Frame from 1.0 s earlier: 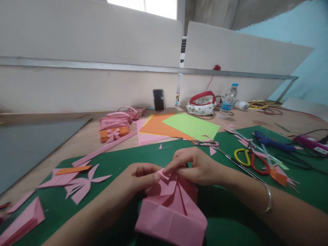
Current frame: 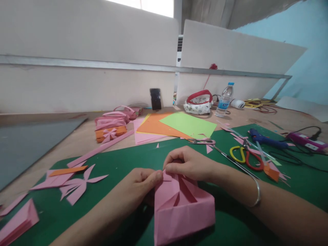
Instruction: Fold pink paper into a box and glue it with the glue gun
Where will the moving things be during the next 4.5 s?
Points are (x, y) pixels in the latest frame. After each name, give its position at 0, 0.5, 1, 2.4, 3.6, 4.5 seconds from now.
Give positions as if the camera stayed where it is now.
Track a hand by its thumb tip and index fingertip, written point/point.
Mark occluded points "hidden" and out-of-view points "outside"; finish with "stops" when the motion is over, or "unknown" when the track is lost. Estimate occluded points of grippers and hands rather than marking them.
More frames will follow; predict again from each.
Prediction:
pink folded paper box: (182, 206) (182, 206) (178, 205) (175, 200) (163, 173) (154, 195)
left hand: (170, 170)/(153, 191) (169, 171)/(155, 192) (169, 180)/(167, 184) (164, 169)/(159, 185) (155, 157)/(156, 167) (151, 172)/(155, 156)
right hand: (167, 171)/(167, 174) (165, 167)/(168, 173) (165, 170)/(168, 173) (168, 163)/(166, 171) (167, 157)/(174, 151) (171, 165)/(165, 161)

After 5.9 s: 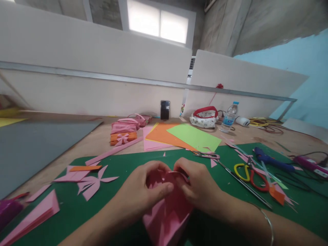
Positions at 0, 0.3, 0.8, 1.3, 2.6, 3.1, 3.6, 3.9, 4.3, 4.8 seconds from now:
pink folded paper box: (168, 208) (167, 202) (171, 201) (173, 202) (176, 194) (174, 183) (174, 187) (176, 192) (177, 197) (180, 204)
left hand: (169, 182)/(172, 177) (163, 173)/(167, 174) (160, 181)/(166, 180) (163, 173)/(168, 168) unknown
right hand: (178, 177)/(176, 178) (172, 178)/(169, 173) (174, 182)/(173, 182) (175, 181)/(175, 184) (179, 168)/(175, 171) (180, 168)/(181, 168) (188, 174)/(179, 166) (180, 169)/(182, 170) (183, 170)/(174, 168) (176, 178)/(178, 179)

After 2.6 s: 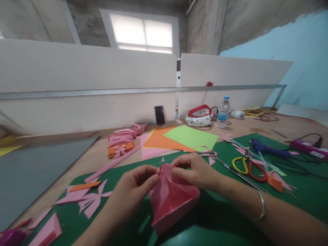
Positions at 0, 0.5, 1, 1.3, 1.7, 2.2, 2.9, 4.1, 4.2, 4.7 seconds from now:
pink folded paper box: (173, 198) (171, 188) (171, 191) (173, 197) (175, 201) (177, 208) (172, 217) (171, 203) (171, 202) (173, 198)
right hand: (174, 172)/(171, 175) (175, 172)/(176, 172) (183, 176)/(174, 170) (176, 173)/(177, 174) (179, 173)/(169, 173) (172, 183)/(173, 183) (172, 193)/(170, 189) (176, 178)/(163, 181) (175, 176)/(164, 181) (182, 178)/(169, 180)

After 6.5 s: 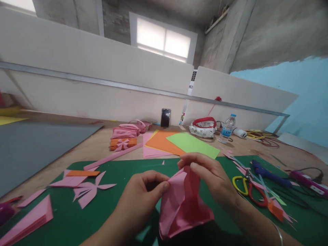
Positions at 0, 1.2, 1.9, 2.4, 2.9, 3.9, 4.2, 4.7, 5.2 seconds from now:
pink folded paper box: (183, 203) (182, 210) (169, 185) (170, 183) (169, 184) (167, 179) (167, 176) (169, 180) (167, 178)
left hand: (173, 184)/(174, 190) (172, 187)/(174, 195) (159, 173)/(159, 175) (154, 188)/(158, 189) (161, 181)/(157, 188) (159, 185)/(161, 183) (163, 176)/(165, 175) (162, 168)/(170, 184) (157, 188)/(158, 194)
right hand: (190, 167)/(181, 162) (182, 177)/(187, 188) (177, 188)/(175, 186) (179, 179)/(182, 184) (180, 185)/(185, 183) (177, 185)/(177, 180) (175, 184)/(175, 179) (174, 179)/(172, 176) (174, 184)/(176, 182)

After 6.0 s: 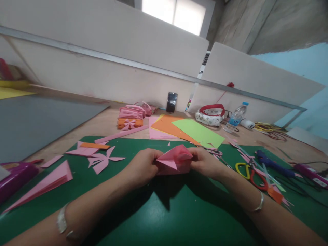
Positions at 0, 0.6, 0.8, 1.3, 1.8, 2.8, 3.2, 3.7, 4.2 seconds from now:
pink folded paper box: (174, 161) (174, 162) (174, 161) (175, 154) (174, 156) (177, 156) (176, 163) (173, 169) (177, 168)
left hand: (162, 169)/(164, 172) (163, 168)/(167, 169) (166, 167)/(167, 167) (167, 160)/(170, 157) (165, 158)/(169, 159) (171, 160)/(167, 155) (170, 155)/(169, 154) (172, 157)/(168, 149) (180, 160)/(177, 154)
right hand: (184, 167)/(180, 166) (181, 170)/(181, 164) (179, 169)/(178, 166) (181, 163)/(179, 162) (180, 161)/(178, 162) (187, 159)/(182, 151) (187, 159)/(180, 155) (191, 161)/(176, 160) (180, 157)/(178, 161)

